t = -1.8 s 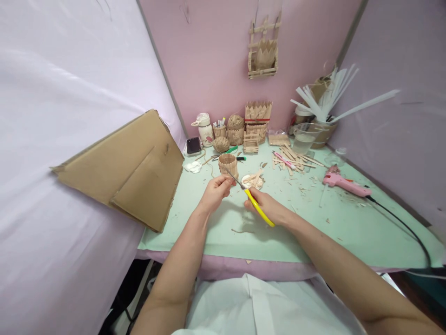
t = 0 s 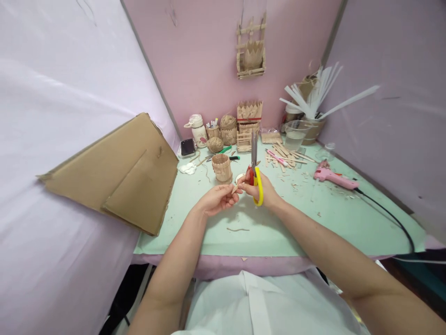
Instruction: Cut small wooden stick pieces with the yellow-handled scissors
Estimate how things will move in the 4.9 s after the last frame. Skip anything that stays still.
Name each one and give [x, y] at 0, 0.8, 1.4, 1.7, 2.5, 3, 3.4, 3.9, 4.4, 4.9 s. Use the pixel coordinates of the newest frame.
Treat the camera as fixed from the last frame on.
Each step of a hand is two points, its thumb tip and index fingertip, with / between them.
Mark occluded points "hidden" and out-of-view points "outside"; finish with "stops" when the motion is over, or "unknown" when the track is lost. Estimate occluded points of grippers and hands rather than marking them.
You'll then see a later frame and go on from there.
yellow-handled scissors: [254, 169] [238, 185] stops
small wooden stick piece: [235, 189] [222, 178] stops
left hand: [236, 186]/[241, 193] [224, 178]/[224, 177] [226, 180]/[227, 180] stops
right hand: [238, 185]/[248, 180] [236, 196]/[242, 189] [236, 197]/[242, 188] [235, 197]/[242, 188] [237, 197]/[247, 195] [238, 197]/[246, 195] [236, 197]/[244, 195] [237, 197]/[245, 196] [238, 197]/[245, 193] [237, 197]/[245, 193]

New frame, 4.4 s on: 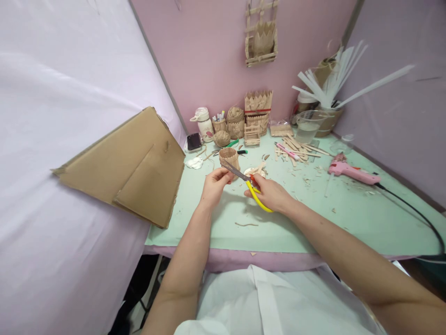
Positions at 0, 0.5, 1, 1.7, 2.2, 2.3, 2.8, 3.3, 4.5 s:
yellow-handled scissors: [248, 181] [248, 181] [250, 179] [249, 181] [249, 181] [249, 181] [250, 182] [259, 171] [266, 166]
small wooden stick piece: [230, 173] [230, 173] [230, 172] [229, 173] [229, 174] [229, 174] [229, 173] [234, 174] [251, 184]
left hand: [233, 174]/[234, 174] [233, 175]/[235, 175] [234, 173]/[234, 174] [233, 175]/[234, 175] [233, 175]/[234, 175] [233, 175]/[234, 175] [233, 176]/[234, 175] [238, 179]/[236, 174] [254, 191]/[245, 183]
right hand: [246, 192]/[254, 187] [246, 191]/[253, 187] [249, 188]/[255, 187] [247, 191]/[254, 186] [247, 191]/[254, 187] [248, 191]/[255, 187] [248, 192]/[255, 187] [249, 183]/[257, 180] [253, 182]/[262, 179]

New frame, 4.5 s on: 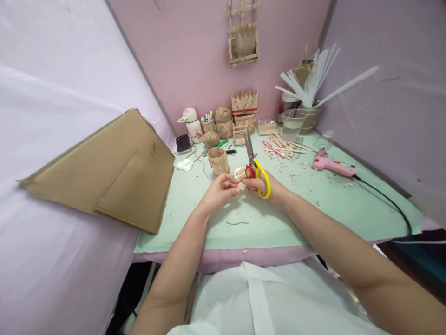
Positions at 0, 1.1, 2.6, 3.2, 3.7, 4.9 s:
yellow-handled scissors: [253, 165] [256, 163] [239, 177] stops
small wooden stick piece: [239, 183] [239, 184] [221, 173] stops
left hand: [242, 190]/[234, 183] [242, 185]/[242, 187] [222, 173]/[220, 173] [221, 174]/[220, 176] [223, 175]/[222, 174] [223, 175]/[222, 173]
right hand: [241, 181]/[250, 177] [240, 180]/[248, 178] [237, 187]/[242, 180] stops

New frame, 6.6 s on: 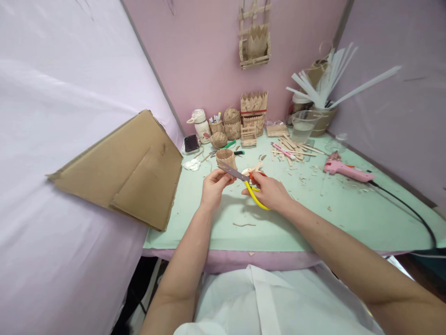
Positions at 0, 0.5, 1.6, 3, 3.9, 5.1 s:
yellow-handled scissors: [247, 181] [251, 174] [264, 168] [265, 185] [265, 186] [276, 155]
small wooden stick piece: [231, 175] [233, 175] [240, 173] [250, 178] [252, 181] [248, 175]
left hand: [232, 174]/[231, 173] [236, 177]/[235, 174] [244, 170]/[239, 171] [252, 174]/[251, 176] [254, 179]/[253, 177] [252, 174]/[248, 176]
right hand: [245, 190]/[251, 184] [244, 183]/[253, 186] [254, 181]/[262, 183] [257, 195]/[274, 200] [258, 192]/[278, 203] [258, 167]/[266, 165]

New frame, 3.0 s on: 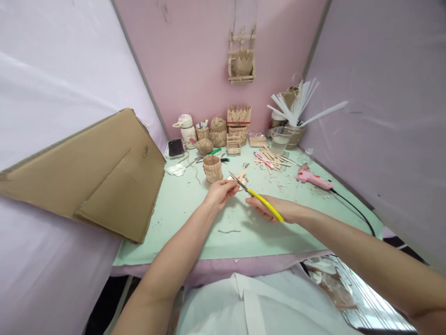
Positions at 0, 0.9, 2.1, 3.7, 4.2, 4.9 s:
yellow-handled scissors: [250, 192] [250, 193] [259, 164] [284, 163] [261, 176] [261, 176]
right hand: [243, 201]/[258, 207] [244, 199]/[261, 209] [243, 174]/[251, 173] [270, 165]/[271, 165] [264, 184]/[269, 180] [263, 183]/[269, 179]

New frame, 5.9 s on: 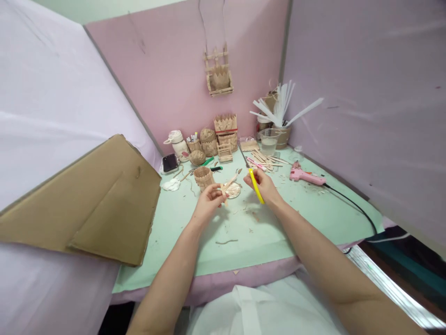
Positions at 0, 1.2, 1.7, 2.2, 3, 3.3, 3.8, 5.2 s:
yellow-handled scissors: [252, 173] [225, 203] [226, 204] [227, 204] [226, 203] [227, 203] [227, 204] [226, 211]
small wooden stick piece: [224, 194] [207, 202] [208, 203] [208, 202] [210, 202] [210, 203] [210, 203] [203, 208]
left hand: [227, 195]/[224, 186] [209, 202]/[209, 198] [210, 202]/[210, 198] [209, 203]/[209, 203] [210, 201]/[212, 198] [210, 201]/[212, 199] [210, 202]/[212, 198] [204, 210]/[208, 207]
right hand: [245, 179]/[248, 178] [224, 216]/[229, 206] [224, 215]/[230, 208] [226, 213]/[234, 208] [225, 215]/[231, 205] [226, 215]/[231, 204] [226, 214]/[232, 204] [225, 221]/[230, 213]

